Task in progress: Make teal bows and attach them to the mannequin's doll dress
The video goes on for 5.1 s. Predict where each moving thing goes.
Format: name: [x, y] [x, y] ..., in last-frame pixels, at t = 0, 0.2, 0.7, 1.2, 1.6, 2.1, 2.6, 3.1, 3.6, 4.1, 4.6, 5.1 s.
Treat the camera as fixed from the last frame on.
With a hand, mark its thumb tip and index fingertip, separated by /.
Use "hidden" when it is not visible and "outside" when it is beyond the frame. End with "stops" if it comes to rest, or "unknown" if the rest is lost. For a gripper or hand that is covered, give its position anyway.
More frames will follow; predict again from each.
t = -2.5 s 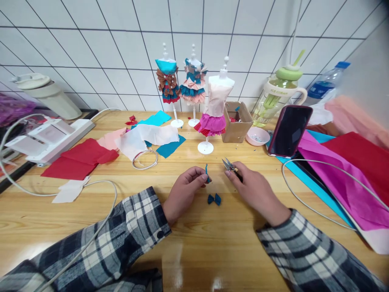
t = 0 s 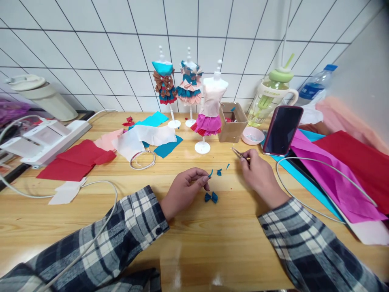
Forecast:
black thread snips: [239, 155] [225, 169] [220, 181] [220, 182] [219, 182] [230, 167] [236, 165] stops
teal paper bow: [211, 197] [211, 197] [211, 197] [211, 197] [211, 197] [211, 197] [211, 197] [211, 197] [213, 186] [211, 182] stops
narrow teal paper strip: [210, 174] [206, 170] [209, 172] [210, 172] [212, 175] [207, 173] [208, 175] [221, 178] [214, 187] hidden hidden hidden
left hand: [209, 178]/[209, 179] [205, 173]/[205, 175] [208, 175]/[207, 178] [208, 176]/[207, 178] [211, 179]/[210, 181] [207, 175]/[208, 169] [207, 181]/[204, 163] [213, 191]/[212, 175] [211, 189]/[209, 189] [209, 180]/[203, 176] stops
right hand: [241, 161]/[241, 159] [228, 177]/[225, 172] [220, 172]/[216, 189] [219, 174]/[219, 189] [217, 174]/[218, 190] [227, 170]/[227, 170] [212, 182]/[206, 177] [224, 173]/[222, 174] [217, 186]/[217, 176] [213, 188]/[216, 163] [213, 185]/[210, 176] [212, 188]/[210, 171]

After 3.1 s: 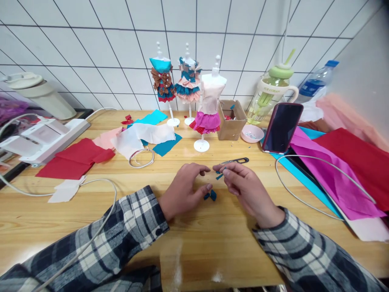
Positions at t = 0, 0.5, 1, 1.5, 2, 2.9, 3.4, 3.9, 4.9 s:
teal paper bow: [210, 195] [211, 184] [209, 180] [209, 179] [208, 178] [208, 178] [210, 180] [213, 181] [212, 176]
narrow teal paper strip: [219, 176] [213, 185] hidden hidden hidden hidden hidden hidden hidden
left hand: [212, 188]/[211, 172] [210, 186]/[208, 187] [208, 178]/[201, 174] [207, 177]/[200, 174] [207, 177]/[200, 173] [207, 177]/[200, 173] [207, 179]/[201, 175] [209, 182]/[204, 173] [209, 178]/[207, 181]
right hand: [222, 171]/[221, 172] [216, 184]/[216, 173] [211, 185]/[215, 161] [211, 183]/[209, 174] [211, 186]/[209, 169] [211, 184]/[208, 172] [210, 183]/[207, 175] [210, 186]/[213, 185] [210, 182]/[209, 179]

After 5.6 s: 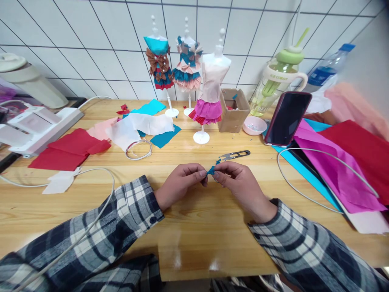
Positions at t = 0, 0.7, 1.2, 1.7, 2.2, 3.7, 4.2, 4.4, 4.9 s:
left hand: [208, 174]/[207, 183] [208, 173]/[207, 185] [208, 171]/[206, 172] [209, 173]/[207, 175] [211, 174]/[211, 181] [210, 177]/[209, 176] [207, 169]/[209, 170] stops
right hand: [212, 175]/[211, 172] [209, 176]/[209, 175] [211, 173]/[210, 171] [212, 172]/[211, 173] [212, 174]/[210, 168] [212, 176]/[212, 177] [224, 165]/[214, 162] [222, 165]/[215, 154] [213, 172]/[213, 171]

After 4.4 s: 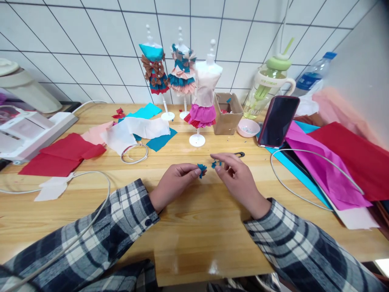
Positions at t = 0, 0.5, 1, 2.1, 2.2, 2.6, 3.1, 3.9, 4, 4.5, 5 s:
teal paper bow: [202, 170] [206, 174] [206, 171] [204, 176] [205, 177] [206, 173] [208, 170] [205, 175] [204, 176] [205, 179] [205, 179]
thin white tape roll: [134, 153] [134, 153] [134, 153] [134, 153] [134, 153] [134, 153] [134, 153] [134, 153] [134, 153] [139, 154] [171, 155]
left hand: [202, 172]/[205, 173] [206, 175]/[205, 171] [205, 177]/[206, 171] [205, 176]/[204, 180] [206, 177]/[204, 181] [205, 177]/[203, 177] [198, 166]/[201, 166] [203, 173]/[200, 176] [197, 168]/[195, 170] [145, 161]/[139, 161] [171, 166]/[172, 163]
right hand: [217, 167]/[210, 157] [209, 174]/[209, 173] [208, 171]/[209, 174] [209, 177]/[207, 179] [210, 177]/[208, 179] [211, 174]/[209, 174] [216, 172]/[210, 174] [208, 175]/[210, 165] [209, 176]/[211, 167] [216, 171]/[214, 160] [209, 175]/[205, 165]

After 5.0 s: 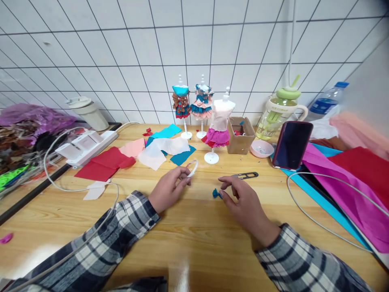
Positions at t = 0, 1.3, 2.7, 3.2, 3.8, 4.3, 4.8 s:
black thread snips: [245, 176] [245, 176] [230, 183] [219, 187] [217, 189] [217, 188] [231, 187]
thin white tape roll: [191, 170] [217, 187] [204, 177] [209, 181] [211, 182] stops
left hand: [190, 179]/[190, 177] [215, 202]/[218, 189] [205, 182]/[206, 179] [210, 190]/[210, 186] [212, 191]/[212, 189] stops
right hand: [223, 191]/[219, 181] [221, 193]/[219, 192] [227, 187]/[229, 185] [221, 189]/[223, 197] [219, 192]/[220, 198] [221, 190]/[222, 196] [221, 189]/[222, 186]

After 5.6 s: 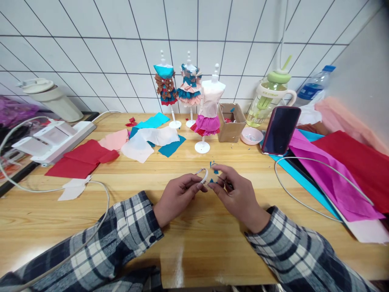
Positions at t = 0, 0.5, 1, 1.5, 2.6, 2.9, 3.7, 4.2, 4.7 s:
black thread snips: [224, 184] [208, 179] [208, 179] [207, 179] [239, 169] [238, 168] [237, 172] [233, 172] [232, 172]
thin white tape roll: [202, 178] [199, 174] [201, 174] [201, 175] [169, 152] [167, 157] stops
left hand: [203, 185]/[205, 185] [201, 179]/[202, 178] [201, 181]/[204, 180] [202, 183]/[204, 181] [184, 169]/[181, 158] [190, 176]/[189, 176] [210, 177]/[209, 172] [213, 184]/[211, 179] [210, 184]/[213, 177]
right hand: [212, 184]/[212, 170] [210, 182]/[210, 180] [210, 181]/[211, 181] [209, 183]/[207, 184] [239, 171]/[239, 165] [238, 169]/[235, 168] [239, 176]/[235, 169] [229, 173]/[226, 173] [231, 171]/[227, 169]

